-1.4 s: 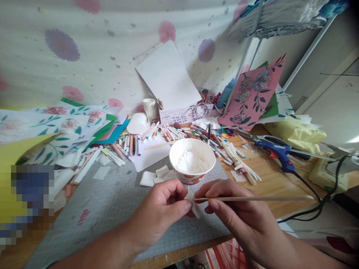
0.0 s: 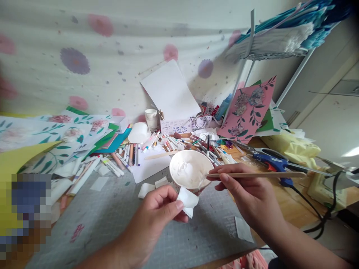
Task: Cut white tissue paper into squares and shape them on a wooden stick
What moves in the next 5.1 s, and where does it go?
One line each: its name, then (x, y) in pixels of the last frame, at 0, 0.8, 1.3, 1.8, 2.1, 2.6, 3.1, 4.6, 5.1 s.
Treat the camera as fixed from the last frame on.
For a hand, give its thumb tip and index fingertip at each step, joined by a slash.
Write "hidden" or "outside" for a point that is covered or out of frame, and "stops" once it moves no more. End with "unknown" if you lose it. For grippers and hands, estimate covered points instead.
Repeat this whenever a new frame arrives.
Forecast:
flat wooden stick: (256, 175) (234, 192) (233, 189) (241, 172) (230, 190) (234, 164) (231, 186) (244, 216) (236, 203)
white tissue paper squares: (188, 201) (187, 204) (187, 205) (187, 196) (187, 197) (183, 194) (184, 200) (183, 210) (187, 212)
left hand: (185, 200)/(182, 210) (189, 202)/(187, 211) (189, 204)/(186, 212) (185, 196)/(185, 203) (186, 200)/(182, 209) (182, 194)/(178, 205) (182, 196)/(182, 204) (180, 197)/(175, 212) (185, 199)/(182, 216)
right hand: (219, 174)/(213, 176) (205, 202)/(201, 203) (206, 198)/(201, 202) (210, 178)/(205, 180) (199, 199)/(194, 200) (207, 167)/(202, 170) (203, 198)/(199, 202) (209, 227)/(200, 232) (204, 213)/(199, 216)

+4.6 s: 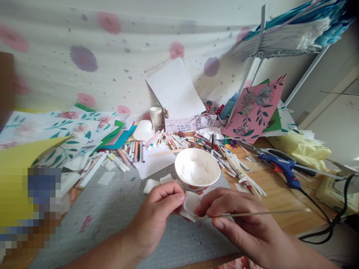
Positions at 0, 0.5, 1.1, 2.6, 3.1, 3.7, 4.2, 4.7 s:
flat wooden stick: (254, 214) (245, 201) (252, 184) (234, 164) (249, 187) (247, 194) (254, 193) (252, 191)
white tissue paper squares: (190, 205) (194, 207) (190, 201) (191, 193) (193, 196) (192, 205) stops
left hand: (186, 193)/(182, 207) (191, 195)/(189, 211) (186, 190)/(183, 206) (184, 196)/(188, 194) (193, 203)/(192, 193) (195, 204)/(190, 208) (194, 200)/(189, 206) (193, 199)/(195, 199)
right hand: (216, 223)/(208, 227) (211, 209)/(207, 212) (219, 189)/(213, 193) (211, 165)/(208, 167) (219, 195)/(215, 198) (223, 204)/(217, 205) (226, 203)/(224, 204) (223, 199)/(219, 203)

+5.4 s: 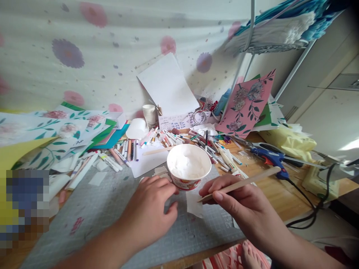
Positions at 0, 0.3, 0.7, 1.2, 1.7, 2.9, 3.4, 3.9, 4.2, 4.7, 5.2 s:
flat wooden stick: (240, 184) (240, 191) (243, 191) (242, 196) (244, 195) (245, 196) (246, 201) (250, 201) (248, 202) (246, 201) (246, 199)
white tissue paper squares: (194, 203) (190, 210) (186, 215) (187, 216) (185, 212) (185, 213) (178, 199) (178, 195) (180, 199) (179, 198) (181, 200)
left hand: (173, 203)/(181, 199) (191, 218)/(193, 204) (189, 205)/(189, 211) (189, 209)/(188, 215) (191, 211)/(187, 214) (191, 207)/(188, 213) (182, 191)/(180, 197) (186, 202)/(183, 195) (188, 202)/(184, 199) (188, 204)/(185, 199) (192, 207)/(187, 198)
right hand: (213, 193)/(209, 201) (212, 202)/(208, 206) (215, 200)/(210, 201) (211, 206)/(207, 208) (212, 205)/(208, 210) (213, 205)/(208, 208) (206, 207)/(200, 207) (208, 207)/(203, 205) (208, 210)/(203, 209) (208, 210)/(203, 211) (210, 209)/(207, 214)

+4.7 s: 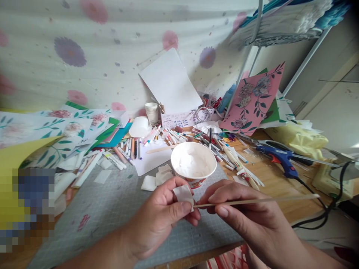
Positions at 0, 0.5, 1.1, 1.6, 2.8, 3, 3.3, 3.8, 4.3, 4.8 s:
flat wooden stick: (256, 201) (256, 199) (257, 200) (254, 198) (245, 201) (247, 198) (247, 186) (238, 192) (236, 199) (241, 198)
white tissue paper squares: (184, 197) (186, 199) (187, 202) (186, 201) (196, 212) (197, 209) (199, 204) (200, 219) (195, 220) (196, 224)
left hand: (194, 204)/(191, 198) (198, 206)/(192, 197) (200, 206)/(186, 199) (200, 203)/(186, 201) (202, 225)/(193, 226) (195, 214)/(192, 226) (193, 206)/(188, 218) (206, 260)/(202, 190) (204, 227)/(204, 205) (201, 226)/(200, 228)
right hand: (215, 210)/(211, 211) (218, 208)/(215, 215) (217, 210)/(213, 217) (215, 209)/(212, 218) (214, 213)/(210, 220) (213, 210)/(208, 215) (222, 198)/(219, 202) (219, 204)/(218, 211) (217, 213)/(221, 226) (218, 219)/(219, 227)

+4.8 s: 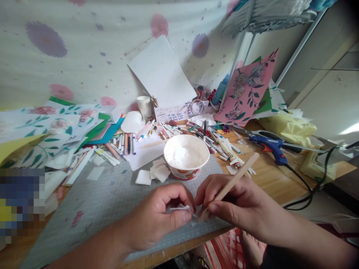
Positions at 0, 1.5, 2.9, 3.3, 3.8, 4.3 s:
flat wooden stick: (229, 185) (236, 181) (234, 183) stops
right hand: (207, 207)/(208, 214) (210, 198)/(208, 207) (206, 202)/(204, 210) (207, 203)/(202, 212) (205, 205)/(203, 213) (205, 202)/(203, 210)

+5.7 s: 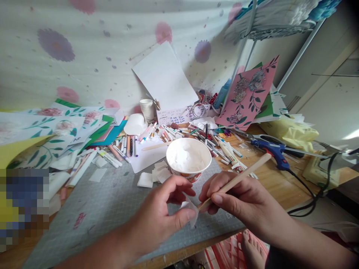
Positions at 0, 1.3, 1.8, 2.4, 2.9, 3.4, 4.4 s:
flat wooden stick: (234, 182) (233, 191) (240, 178) (239, 197) (246, 161) (237, 146) (232, 142)
white tissue paper squares: (190, 211) (195, 217) (193, 213) (187, 202) (186, 192) (177, 179) (164, 169)
left hand: (192, 209)/(191, 190) (191, 207)/(191, 215) (187, 200)/(186, 213) (184, 191)/(185, 202) (177, 185)/(179, 196) (168, 175)/(175, 176) (164, 174)/(164, 163)
right hand: (211, 196)/(211, 209) (202, 204)/(199, 211) (215, 191)/(214, 200) (203, 205)/(197, 208) (213, 168)/(207, 173) (205, 152)/(201, 153) (203, 152)/(199, 154)

